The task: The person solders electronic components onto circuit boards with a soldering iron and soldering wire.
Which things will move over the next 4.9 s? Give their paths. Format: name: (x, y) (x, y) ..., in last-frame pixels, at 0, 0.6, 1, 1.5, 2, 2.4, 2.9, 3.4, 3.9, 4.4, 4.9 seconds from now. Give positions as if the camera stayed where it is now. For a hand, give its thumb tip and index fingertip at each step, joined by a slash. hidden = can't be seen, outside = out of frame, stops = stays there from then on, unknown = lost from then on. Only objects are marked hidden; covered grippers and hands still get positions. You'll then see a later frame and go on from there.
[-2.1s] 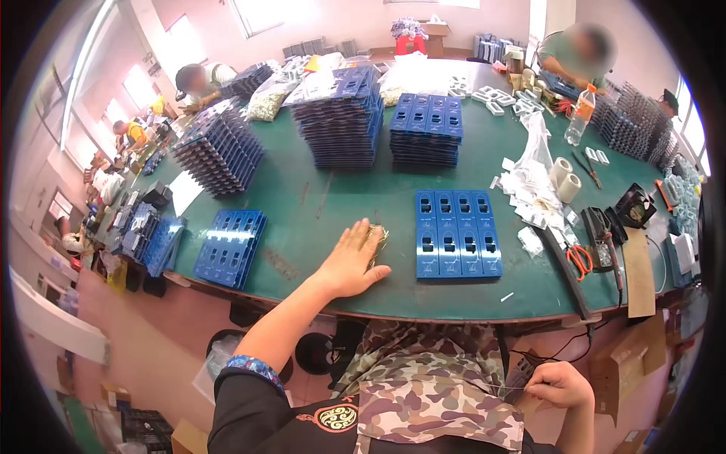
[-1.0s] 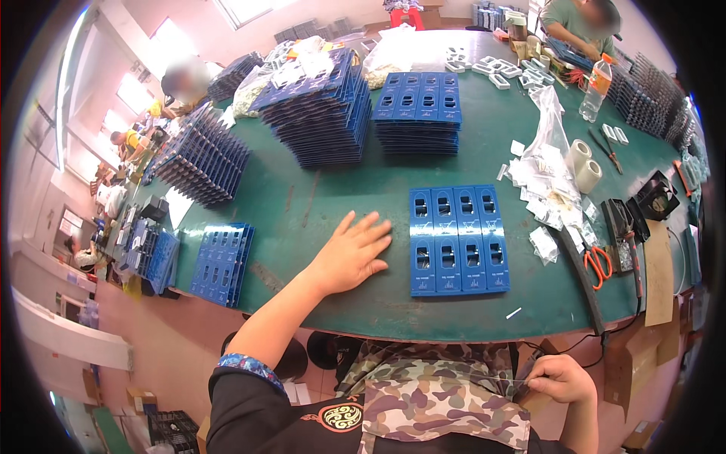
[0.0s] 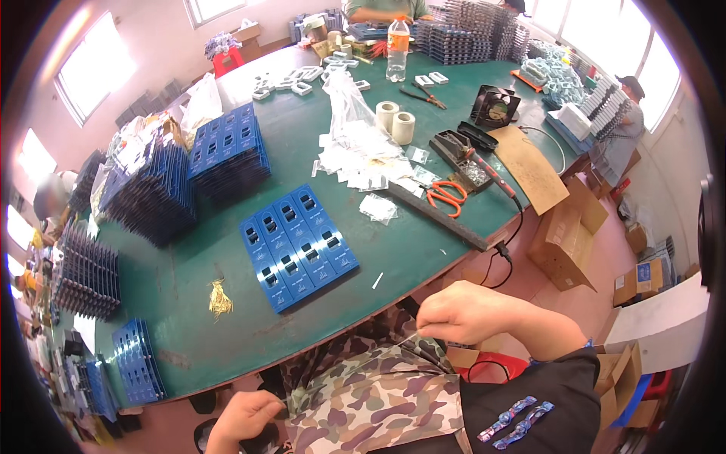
grey and red soldering iron: (488, 169) (488, 169) (477, 169) (461, 228) (448, 263) (425, 251) (483, 255) (495, 208) (488, 217) (501, 202) (517, 218)
thin solder wire: (352, 365) (360, 335) (320, 332) (430, 283) (466, 284) (462, 281) (456, 277) (376, 311) (384, 310) (380, 314) hidden
left hand: (278, 408)/(281, 408) (334, 346)/(333, 346) (311, 328)/(317, 329) (419, 297)/(424, 291) (461, 288)/(472, 290) (410, 250)/(429, 255) (434, 291)/(448, 297) (344, 302)/(357, 307) (354, 311)/(366, 317) (353, 319)/(362, 321) (384, 334)/(386, 324)
right hand: (424, 336)/(427, 330) (401, 324)/(407, 318) (487, 185)/(494, 178) (487, 253)/(495, 237) (463, 316)/(472, 282) (442, 368)/(446, 334) (482, 275)/(488, 253) (498, 224)/(496, 210) (499, 241)/(488, 228) (510, 207)/(509, 200) (531, 231)/(530, 220)

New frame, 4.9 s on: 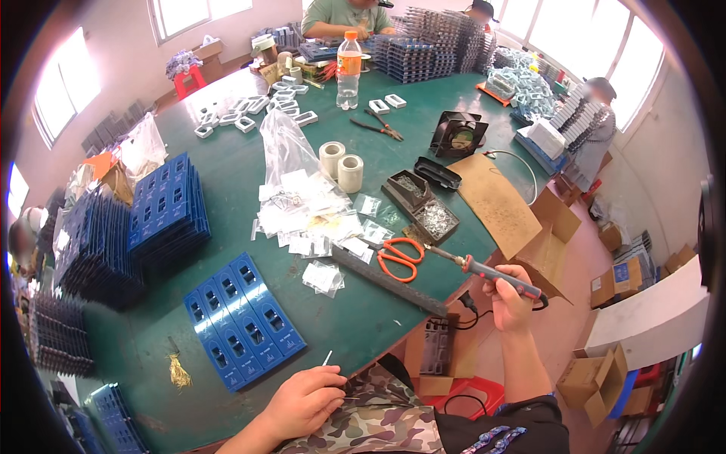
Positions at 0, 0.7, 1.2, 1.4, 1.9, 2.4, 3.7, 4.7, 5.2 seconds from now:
grey and red soldering iron: (483, 270) (454, 276) (451, 276) (461, 311) (495, 293) (473, 247) (367, 288) (363, 318) (365, 317)
thin solder wire: hidden hidden hidden hidden (317, 392) (316, 391) (273, 326) (287, 328) (288, 328)
left hand: (342, 403)/(343, 395) (314, 401)/(314, 396) (308, 398)/(308, 394) (308, 397)/(308, 393) (308, 398)/(308, 394) (306, 400)/(308, 395) (266, 341)/(263, 333) (278, 343)/(278, 335) (279, 343)/(279, 334)
right hand: (500, 281)/(499, 269) (463, 295)/(459, 285) (466, 302)/(458, 299) (475, 339)/(463, 339) (515, 319)/(523, 293) (483, 255)/(483, 243) (370, 300)/(367, 281) (362, 329)/(359, 314) (361, 330)/(359, 314)

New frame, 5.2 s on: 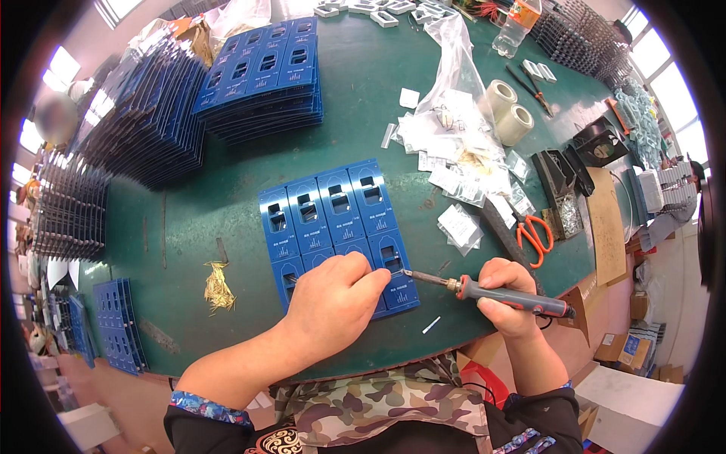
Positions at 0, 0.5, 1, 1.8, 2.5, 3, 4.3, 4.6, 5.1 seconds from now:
grey and red soldering iron: (488, 292) (486, 293) (489, 295) (485, 297) (483, 277) (480, 278) (479, 281) (487, 280) (479, 284)
thin solder wire: (396, 272) (397, 271) (398, 272) (398, 272) (392, 254) stops
left hand: (376, 287)/(383, 278) (376, 286)/(383, 277) (378, 286)/(383, 279) (380, 287)/(386, 277) (377, 267)/(381, 257) stops
right hand: (476, 304)/(484, 287) (475, 305)/(483, 288) (478, 307)/(485, 291) (474, 309)/(481, 293) (474, 288)/(481, 271) (470, 289)/(478, 273) (470, 293)/(477, 277) (475, 292)/(482, 275) (467, 295)/(475, 279)

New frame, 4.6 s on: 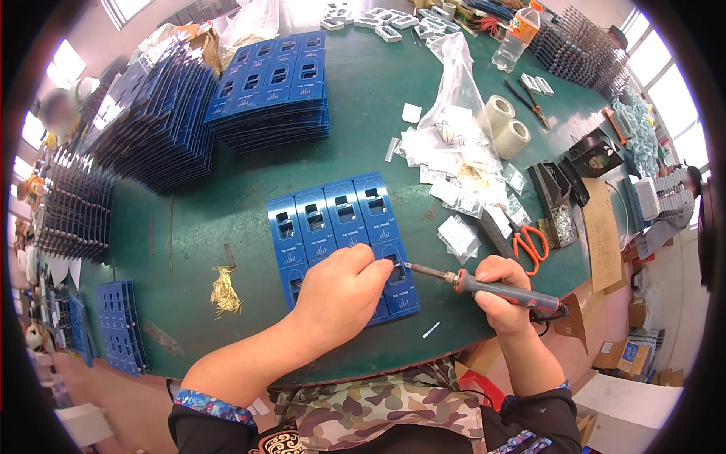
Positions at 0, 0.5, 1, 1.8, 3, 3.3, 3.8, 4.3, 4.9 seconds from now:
grey and red soldering iron: (483, 287) (476, 291) (482, 288) (446, 304) (471, 303) (478, 297) (453, 298) stops
thin solder wire: (397, 264) (395, 266) (397, 264) (412, 328) (379, 278) (371, 266) (360, 271) stops
left hand: (381, 277)/(385, 268) (382, 276)/(384, 269) (381, 278)/(384, 267) (394, 339)/(397, 328) unknown
right hand: (473, 298)/(479, 282) (465, 302)/(472, 286) (473, 298)/(480, 282) (425, 323)/(437, 294) (460, 313)/(466, 295) (471, 305)/(476, 287) (443, 309)/(449, 288) stops

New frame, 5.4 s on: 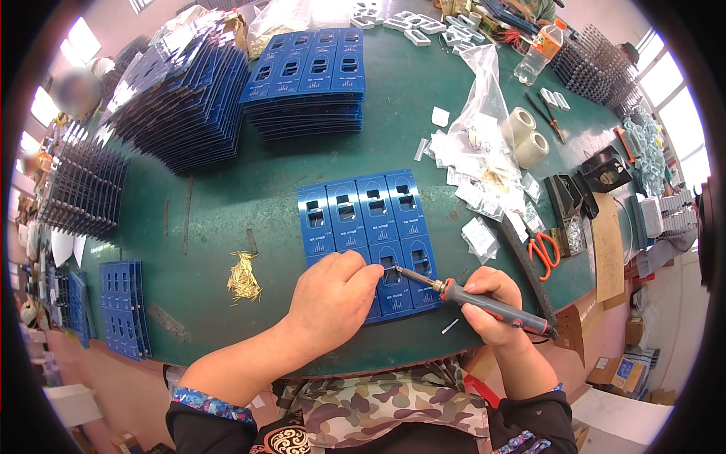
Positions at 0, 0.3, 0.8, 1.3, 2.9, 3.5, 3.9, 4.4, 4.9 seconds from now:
grey and red soldering iron: (472, 299) (476, 298) (469, 301) (480, 311) (473, 311) (476, 309) (473, 308) (480, 296) (452, 303)
thin solder wire: (389, 268) (389, 268) (389, 268) (395, 279) (395, 281) (395, 279) (395, 278) (413, 318) (382, 311)
right hand: (462, 310)/(469, 291) (467, 308)/(475, 288) (459, 311)/(467, 294) (474, 319)/(480, 302) (466, 321)/(472, 305) (469, 318)/(477, 302) (466, 318)/(473, 302) (464, 323)/(474, 290) (438, 325)/(444, 295)

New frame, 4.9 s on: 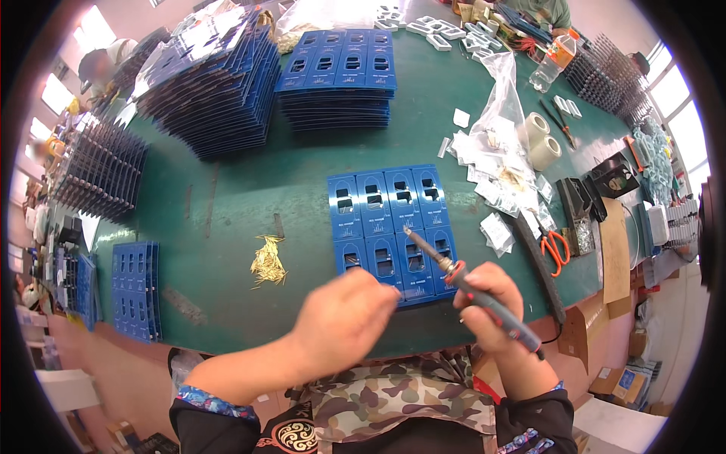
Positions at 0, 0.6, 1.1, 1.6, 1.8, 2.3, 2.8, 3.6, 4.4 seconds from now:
thin solder wire: (406, 295) (381, 259) (382, 258) (383, 261) (383, 261) (384, 261) (383, 261) (389, 270) hidden
left hand: (386, 304)/(391, 294) (363, 273)/(368, 262) (364, 273)/(369, 261) (365, 275)/(368, 265) (366, 276)/(369, 265) (366, 276)/(370, 265) (366, 276)/(370, 265) (370, 285)/(376, 274) unknown
right hand: (458, 311)/(466, 281) (456, 296)/(460, 280) (455, 299)/(459, 283) (458, 302)/(461, 284) (456, 302)/(461, 285) (457, 302)/(460, 285) (455, 303)/(459, 285) (465, 308)/(469, 290) (465, 310)/(468, 294)

